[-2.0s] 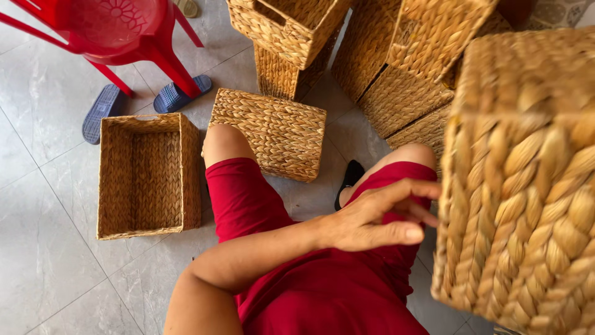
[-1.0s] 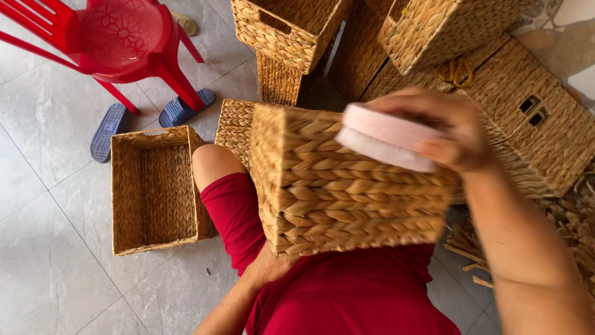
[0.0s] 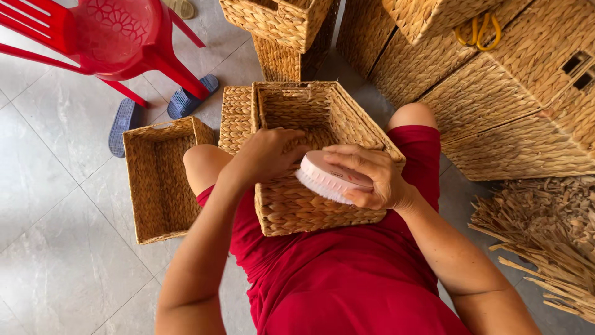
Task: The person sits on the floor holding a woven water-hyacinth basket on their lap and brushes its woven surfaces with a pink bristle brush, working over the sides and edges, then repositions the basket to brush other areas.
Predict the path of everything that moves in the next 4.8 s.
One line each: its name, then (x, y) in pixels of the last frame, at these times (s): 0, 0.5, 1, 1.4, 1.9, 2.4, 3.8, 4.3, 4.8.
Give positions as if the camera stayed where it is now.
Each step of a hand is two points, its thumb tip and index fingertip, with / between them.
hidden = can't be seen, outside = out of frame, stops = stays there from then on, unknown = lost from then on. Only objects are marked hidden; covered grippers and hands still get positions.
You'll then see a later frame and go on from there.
pink oval bristle brush: (335, 177) (362, 167) (380, 157) (409, 123) (407, 134) (375, 141) (317, 179) (319, 180) (331, 201)
larger woven basket with notched handles: (319, 158) (314, 161) (313, 155) (325, 149) (324, 147) (310, 157) (329, 171) (329, 158) (338, 159)
smaller woven basket: (305, 123) (308, 127) (306, 125) (319, 125) (318, 123) (303, 125) (320, 107) (301, 87) (285, 70)
left hand: (303, 152)/(301, 139) (320, 158)/(315, 156) (331, 146)/(309, 148) (347, 164)/(322, 169) (344, 172)/(319, 178) (321, 144)/(298, 152) (303, 62)/(289, 69) unknown
right hand: (349, 189)/(331, 155) (372, 184)/(372, 147) (402, 165)/(399, 128) (425, 134)/(425, 100) (426, 147)/(423, 110) (380, 167)/(391, 124) (319, 201)/(310, 167) (323, 203)/(313, 169) (339, 225)/(321, 186)

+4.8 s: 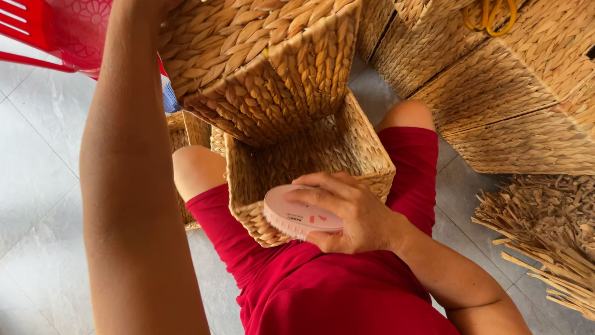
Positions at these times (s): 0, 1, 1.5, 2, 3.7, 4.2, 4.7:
pink oval bristle brush: (302, 211) (315, 207) (317, 194) (360, 135) (318, 125) (323, 128) hidden
larger woven basket with notched handles: (309, 167) (307, 184) (305, 178) (328, 155) (335, 143) (349, 148) (364, 165)
smaller woven basket: (265, 63) (271, 51) (274, 44) (204, 99) hidden (575, 13) hidden
right hand: (310, 235)/(291, 196) (323, 211)/(303, 180) (322, 189)/(301, 168) (355, 142)/(324, 129) (317, 149)/(321, 112) (318, 145)/(325, 109) (314, 146)/(327, 105)

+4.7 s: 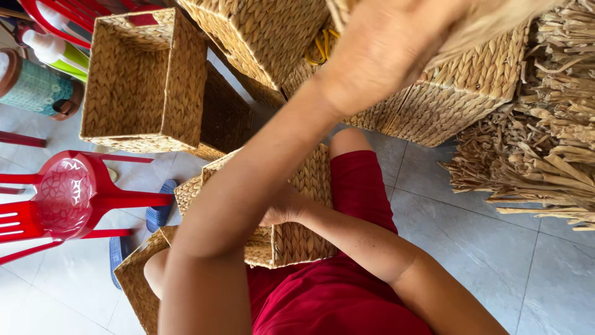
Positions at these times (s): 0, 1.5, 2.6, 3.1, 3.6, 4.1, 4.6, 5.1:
pink oval bristle brush: hidden (237, 191) (332, 119) (298, 142) (296, 156) (193, 283) (263, 181) (242, 195)
larger woven basket with notched handles: (284, 209) (242, 213) (247, 207) (223, 214) (233, 226) stops
right hand: (234, 216)/(222, 184) (244, 202)/(234, 175) (339, 126)/(350, 100) (303, 157)/(299, 125) (298, 169)/(299, 138) (215, 298)/(197, 266) (262, 199)/(258, 170) (249, 215)/(230, 195)

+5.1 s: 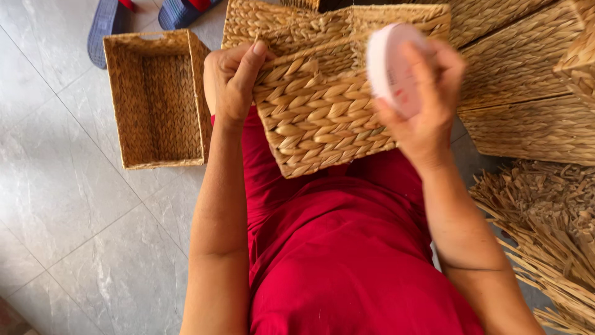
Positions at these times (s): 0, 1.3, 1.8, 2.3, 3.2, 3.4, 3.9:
pink oval bristle brush: (398, 70) (306, 150) (435, 116) (295, 145) (464, 34) (404, 62) (337, 85)
left hand: (261, 44)/(271, 65) (247, 35)/(269, 48) (249, 34)/(275, 49) (239, 32)/(266, 46) (254, 35)/(278, 50) (258, 31)/(281, 46) (258, 38)/(276, 50)
right hand: (370, 97)/(400, 59) (308, 174)/(306, 144) (404, 136)/(438, 104) (300, 165)/(297, 133) (421, 58)/(484, 14) (372, 85)/(418, 44) (328, 111)/(344, 72)

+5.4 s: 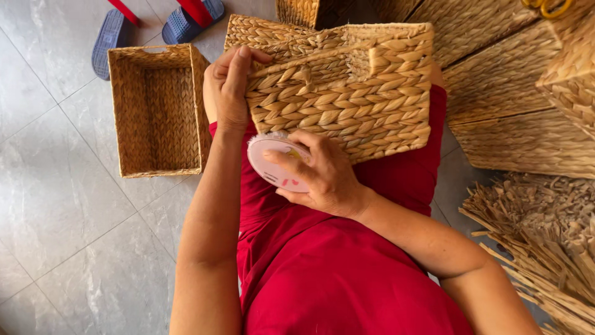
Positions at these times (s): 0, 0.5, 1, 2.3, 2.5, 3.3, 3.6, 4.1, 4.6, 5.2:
pink oval bristle brush: (281, 162) (397, 131) (379, 122) (295, 102) (288, 102) (327, 101) (446, 69) (308, 116) (331, 114) (412, 83)
larger woven basket with notched handles: (340, 95) (355, 97) (355, 96) (351, 90) (349, 89) (345, 95) (346, 96) (345, 96) (345, 100) (343, 101)
left hand: (244, 48)/(266, 62) (254, 48)/(278, 59) (254, 46)/(279, 58) (256, 34)/(278, 47) (255, 35)/(275, 47) (249, 37)/(270, 49) (256, 36)/(277, 50) (251, 37)/(271, 51) (251, 40)/(273, 52) (255, 42)/(275, 54)
right hand: (288, 190)/(279, 158) (375, 152)/(408, 119) (365, 142)/(388, 106) (286, 125)/(299, 78) (284, 128)/(289, 80) (318, 121)/(335, 81) (408, 87)/(460, 49) (308, 137)/(314, 97) (320, 135)/(337, 94) (380, 104)/(421, 66)

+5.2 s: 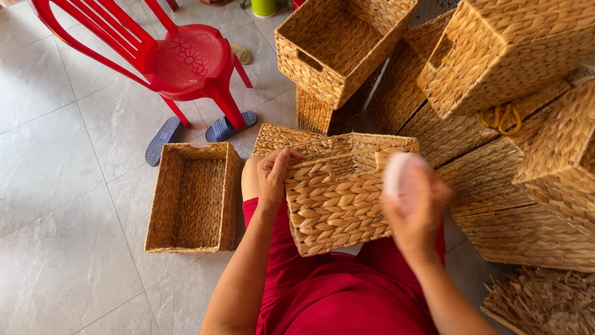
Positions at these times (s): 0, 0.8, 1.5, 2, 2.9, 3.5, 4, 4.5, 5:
pink oval bristle brush: (405, 182) (388, 182) (402, 183) (371, 187) (437, 203) (337, 229) (337, 224) (431, 201) (329, 215)
left hand: (285, 149)/(299, 158) (279, 152)/(293, 159) (281, 152)/(296, 160) (282, 154)/(298, 162) (287, 153)/(302, 161) (275, 152)/(290, 160) (272, 151)/(288, 158) (278, 153)/(295, 161) (273, 152)/(290, 159)
right hand: (382, 197)/(409, 170) (370, 199)/(399, 172) (380, 200)/(411, 177) (357, 200)/(374, 177) (408, 215)/(441, 193) (335, 253)/(341, 222) (328, 247)/(339, 216) (403, 216)/(434, 193) (327, 235)/(338, 203)

